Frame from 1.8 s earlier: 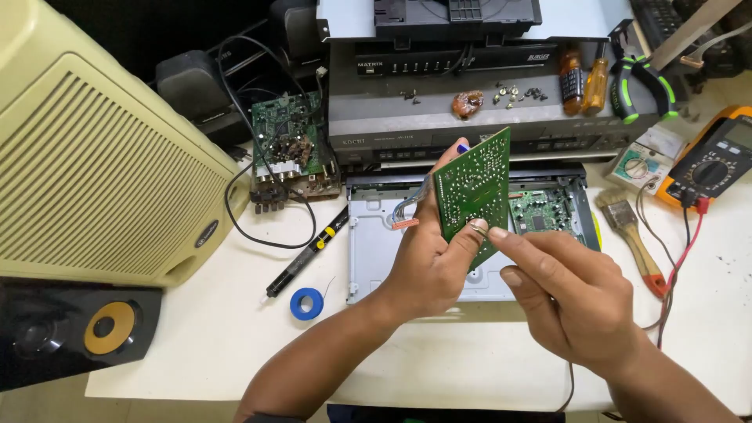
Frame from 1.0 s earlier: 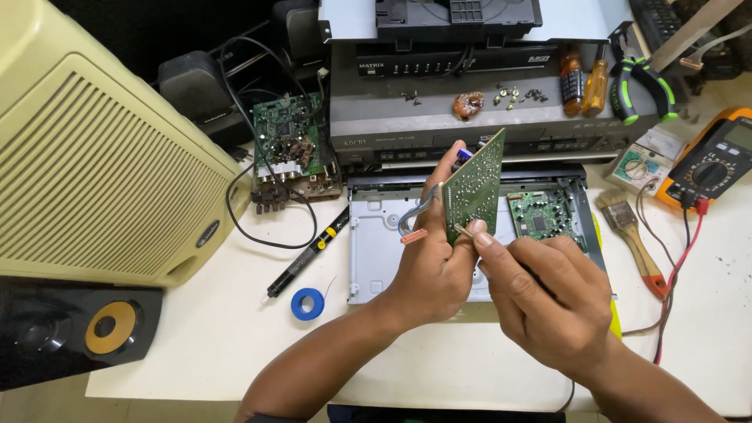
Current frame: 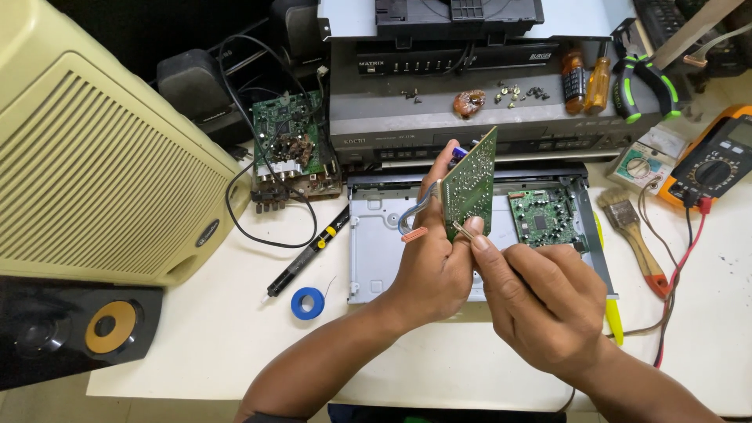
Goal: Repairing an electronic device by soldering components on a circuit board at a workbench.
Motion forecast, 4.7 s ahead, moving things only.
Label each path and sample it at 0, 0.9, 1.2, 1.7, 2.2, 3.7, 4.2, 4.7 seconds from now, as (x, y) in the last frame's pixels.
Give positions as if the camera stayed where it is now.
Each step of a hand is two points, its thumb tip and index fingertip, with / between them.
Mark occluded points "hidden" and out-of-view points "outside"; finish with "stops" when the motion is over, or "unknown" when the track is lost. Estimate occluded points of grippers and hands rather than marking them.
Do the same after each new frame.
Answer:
green circuit board: (470, 188) (477, 195) (479, 195) (486, 210) (493, 214) (503, 218) stops
black-handled screwdriver: (469, 236) (469, 235) (470, 236) (484, 239) (481, 237) (485, 248) stops
left hand: (471, 218)/(456, 150) (478, 224)/(463, 155) (480, 227)/(466, 155) (494, 230)/(493, 193) (496, 235)/(506, 192) (494, 245)/(506, 181) (499, 242)/(508, 176) (499, 241)/(507, 181)
right hand: (487, 254)/(481, 240) (494, 244)/(486, 238) (499, 242)/(489, 238) (501, 249)/(503, 241) (502, 246)/(497, 239) (518, 247)/(506, 246) stops

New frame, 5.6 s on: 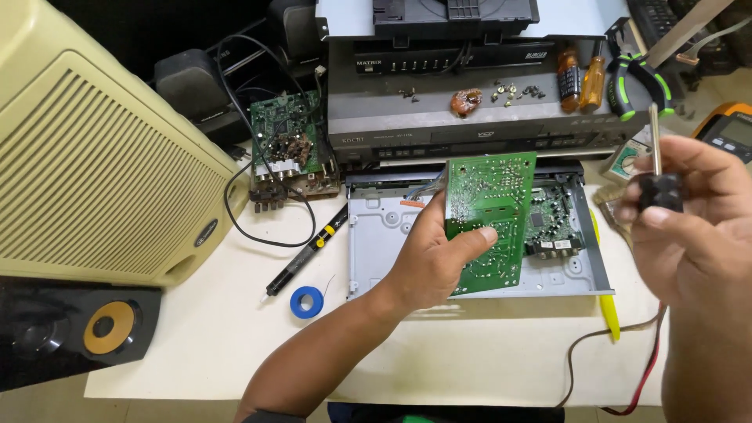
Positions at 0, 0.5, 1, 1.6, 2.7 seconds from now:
green circuit board: (488, 221) (473, 206) (474, 206) (470, 218) (464, 225)
black-handled screwdriver: (658, 179) (665, 89) (637, 68) (643, 73) (643, 73)
left hand: (490, 230)/(497, 188) (475, 210)/(471, 174) (479, 214)/(473, 173) (437, 179)/(450, 186) (461, 230)/(464, 221)
right hand: (650, 218)/(670, 153) (659, 101)/(687, 89) (644, 85)/(643, 85) (515, 253)/(495, 234) (500, 258)/(491, 241)

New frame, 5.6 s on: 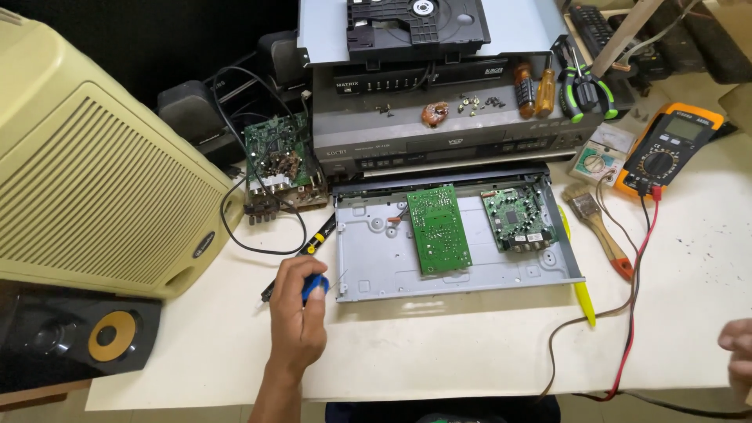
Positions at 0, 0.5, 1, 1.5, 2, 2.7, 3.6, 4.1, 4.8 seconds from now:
blue solder wire spool: (314, 288) (382, 223) (383, 228) (373, 220) (375, 227) (380, 235) (392, 241) (394, 240) hidden
wooden-handled soldering iron: hidden (546, 229) (518, 224) (518, 225) (509, 234) (499, 240) (493, 252) stops
left hand: (317, 288)/(325, 271) (401, 225)/(397, 217) (401, 233)/(395, 220) (387, 216)/(383, 213) (392, 223)/(390, 216) (397, 226)/(391, 225) (399, 235)/(397, 236) stops

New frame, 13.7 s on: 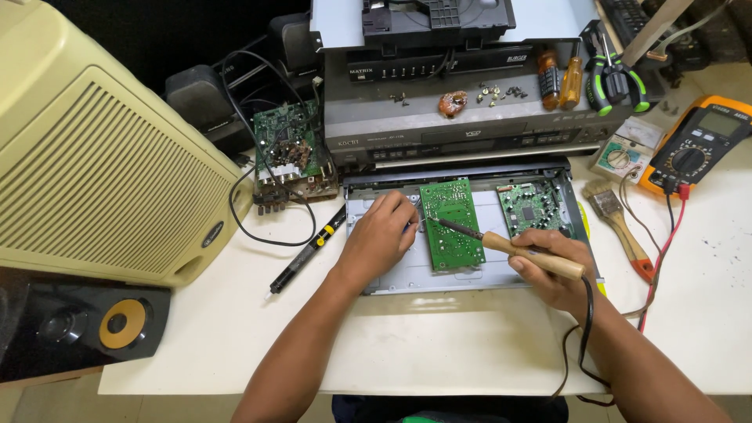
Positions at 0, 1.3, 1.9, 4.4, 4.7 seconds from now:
left hand: (415, 224)/(412, 224) (414, 225)/(411, 224) (414, 225)/(411, 225) (412, 237)/(410, 238) (412, 239)/(410, 240)

